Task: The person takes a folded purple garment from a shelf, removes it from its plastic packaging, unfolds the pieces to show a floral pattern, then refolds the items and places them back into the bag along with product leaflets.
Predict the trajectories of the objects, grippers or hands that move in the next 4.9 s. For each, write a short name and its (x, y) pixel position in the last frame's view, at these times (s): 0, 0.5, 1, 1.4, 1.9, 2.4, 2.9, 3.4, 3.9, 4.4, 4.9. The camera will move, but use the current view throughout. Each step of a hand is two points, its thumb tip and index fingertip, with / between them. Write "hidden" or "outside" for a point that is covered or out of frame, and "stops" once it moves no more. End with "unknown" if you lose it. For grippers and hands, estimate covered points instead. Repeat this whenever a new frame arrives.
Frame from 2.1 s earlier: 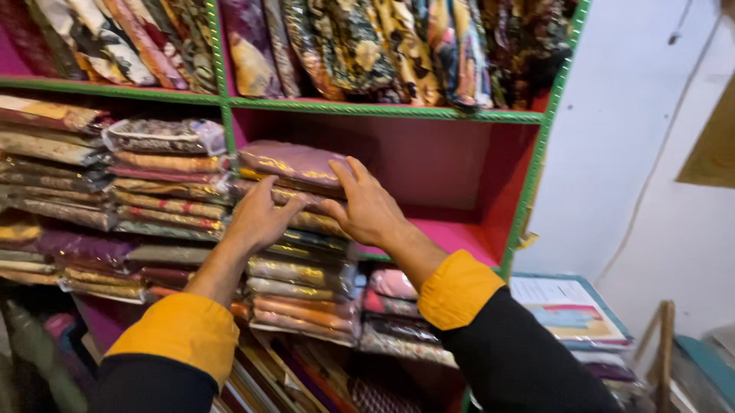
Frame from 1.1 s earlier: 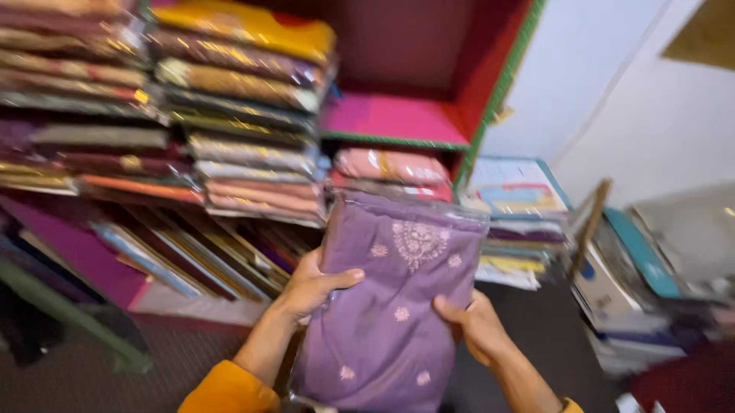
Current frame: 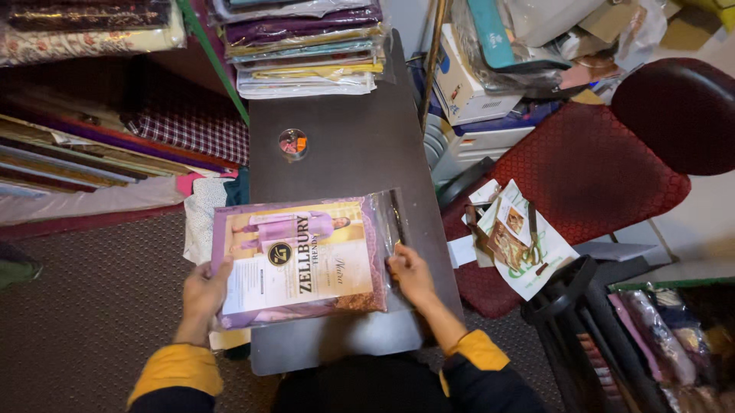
purple embroidered garment: (301, 264) (304, 263) (313, 273) (322, 276) (453, 269) (478, 322) (315, 264) (341, 258) (341, 258) (337, 256) (330, 252)
clear plastic packaging bag: (308, 258) (312, 254) (323, 266) (335, 269) (316, 260) (298, 258) (342, 258) (387, 259) (434, 259) stops
product leaflet with model photo: (299, 255) (300, 256) (309, 269) (318, 272) (451, 244) (439, 214) (397, 237) (475, 271) (451, 269) (445, 270) (445, 270)
left hand: (240, 261)/(222, 266) (241, 265)/(228, 258) (244, 276)/(238, 267) (232, 266)/(238, 269) (225, 275)/(233, 278) (247, 261)/(249, 259) (245, 275)/(247, 269) (263, 268)/(252, 252) (338, 275)/(316, 240) (385, 255)/(385, 252) (383, 274)/(385, 258)
right hand: (391, 258)/(393, 248) (386, 252)/(382, 247) (386, 274)/(388, 269) (363, 271)/(369, 263) (508, 236)/(501, 234) (541, 232)/(512, 175) (436, 256)/(440, 250) (500, 280)/(502, 277) (454, 279)/(450, 269) (426, 285)/(426, 275) (386, 261)/(406, 229)

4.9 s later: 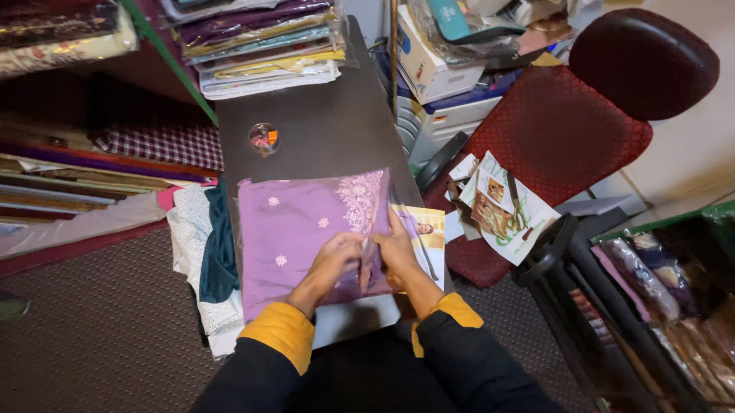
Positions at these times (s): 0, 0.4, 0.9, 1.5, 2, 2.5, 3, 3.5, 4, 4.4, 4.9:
purple embroidered garment: (312, 239) (304, 241) (248, 257) (309, 242) (315, 239) (422, 221) (407, 226) stops
pink floral cloth: hidden hidden hidden hidden (323, 239) (323, 239) (354, 238) (346, 240) (344, 239) (340, 254) (345, 252)
left hand: (365, 250)/(366, 236) (260, 228)/(242, 227) (76, 279)/(73, 269) (248, 259)/(240, 254) (339, 280)/(335, 263) (289, 263)/(260, 259) (315, 275)/(317, 256) (300, 277)/(278, 252) (318, 276)/(308, 252) (255, 260)/(257, 263) (311, 266)/(308, 264)
right hand: (367, 238)/(383, 206) (354, 249)/(361, 227) (376, 252)/(394, 232) (376, 253)/(392, 234) (330, 233)/(335, 231) (513, 209)/(513, 196) (364, 228)/(364, 218) (323, 238)/(328, 205) (344, 259)/(343, 247) (359, 285)/(355, 273) (362, 274)/(366, 272)

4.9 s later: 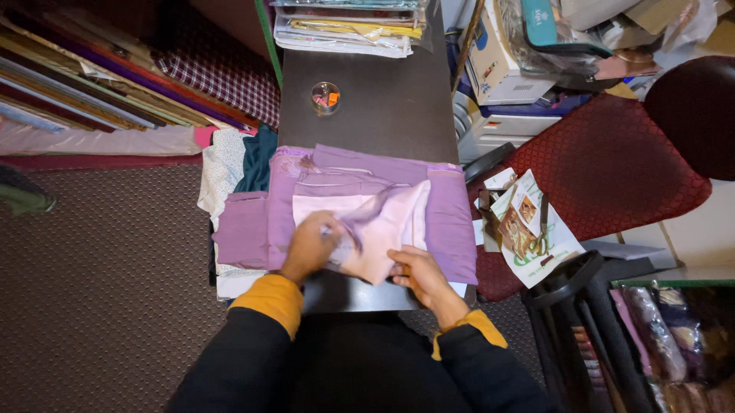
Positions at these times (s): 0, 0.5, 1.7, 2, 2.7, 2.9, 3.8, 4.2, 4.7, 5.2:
pink floral cloth: (367, 229) (365, 229) (387, 235) (388, 232) (409, 243) (407, 240) (375, 226) stops
left hand: (342, 232)/(339, 229) (351, 222)/(333, 201) (325, 197)/(307, 161) (334, 190)/(328, 180) (356, 195)/(326, 191) (359, 207)/(346, 197) (195, 173)/(177, 163) (259, 206)/(249, 200) (368, 275)/(361, 259) (355, 277)/(356, 263)
right hand: (388, 253)/(392, 252) (389, 215)/(384, 210) (446, 248)/(466, 225) (401, 261)/(405, 240) (527, 266)/(517, 262) (511, 261)/(505, 259) (561, 224)/(566, 208) (496, 218)/(494, 212) (407, 266)/(403, 266) (414, 255)/(413, 255)

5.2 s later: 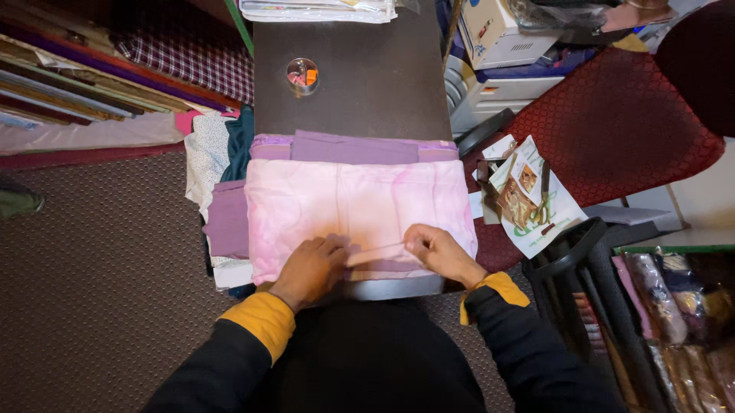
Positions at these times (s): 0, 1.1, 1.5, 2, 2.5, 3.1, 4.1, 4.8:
pink floral cloth: (358, 216) (348, 177) (354, 166) (356, 168) (353, 160) (353, 165) (353, 213) (360, 202)
left hand: (345, 273)/(345, 258) (169, 91)/(182, 83) (258, 147)/(250, 127) (299, 257)/(307, 247) (296, 235)/(292, 237) (221, 236)/(227, 223) (178, 288)/(203, 287) (257, 153)/(259, 146)
right hand: (405, 245)/(404, 245) (491, 75)/(491, 74) (443, 114)/(446, 108) (378, 273)/(375, 243) (409, 244)/(400, 232) (454, 237)/(446, 231) (495, 250)/(491, 247) (467, 208)/(459, 208)

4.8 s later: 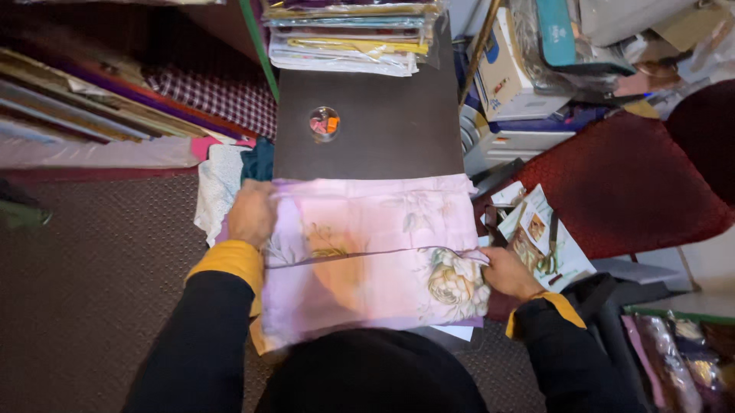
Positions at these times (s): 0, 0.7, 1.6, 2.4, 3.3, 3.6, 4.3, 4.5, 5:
pink floral cloth: (373, 252) (374, 255) (367, 221) (355, 221) (335, 259) (348, 267) (371, 274) (399, 270) (429, 267)
left hand: (276, 199)/(278, 192) (302, 295)/(291, 278) (250, 233)/(231, 249) (230, 261)/(237, 261) (355, 315)/(348, 318) (367, 312)/(360, 291) (304, 278)/(293, 280) (369, 282)/(366, 277) (374, 283)/(367, 263)
right hand: (481, 267)/(473, 265) (497, 264)/(489, 262) (458, 207)/(466, 178) (443, 270)/(438, 245) (445, 254)/(401, 248) (409, 254)/(410, 241) (463, 284)/(477, 270) (422, 283)/(414, 261) (481, 251)/(499, 241)

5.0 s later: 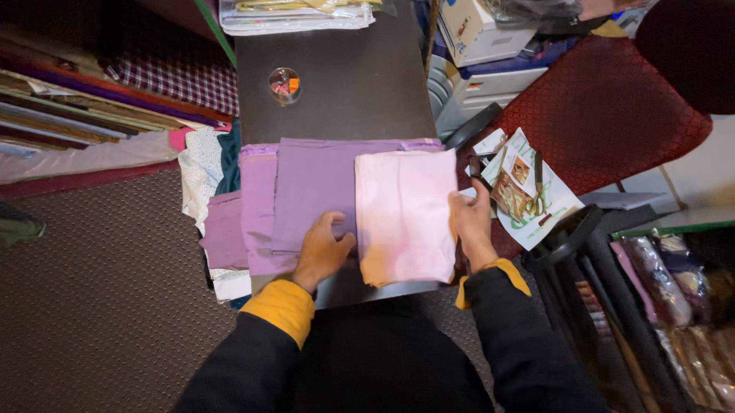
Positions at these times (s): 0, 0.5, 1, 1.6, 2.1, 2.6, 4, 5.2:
pink floral cloth: (405, 216) (405, 222) (485, 246) (485, 238) (363, 200) (325, 203) (323, 146) (323, 146)
plain purple folded cloth: (319, 189) (319, 189) (319, 189) (317, 189) (157, 171) (102, 165) (311, 208) (328, 201)
left hand: (350, 235)/(343, 218) (399, 257)/(385, 238) (376, 267)/(371, 221) (332, 199)/(330, 181) (140, 173)/(165, 154) (63, 163)/(105, 131) (296, 225)/(295, 226) (286, 190)/(284, 192)
right hand: (453, 191)/(471, 181) (417, 236)/(435, 237) (513, 244)/(503, 233) (509, 240)/(509, 223) (386, 205)/(388, 178) (350, 231)/(362, 218) (331, 235)/(334, 228) (456, 110)/(449, 88)

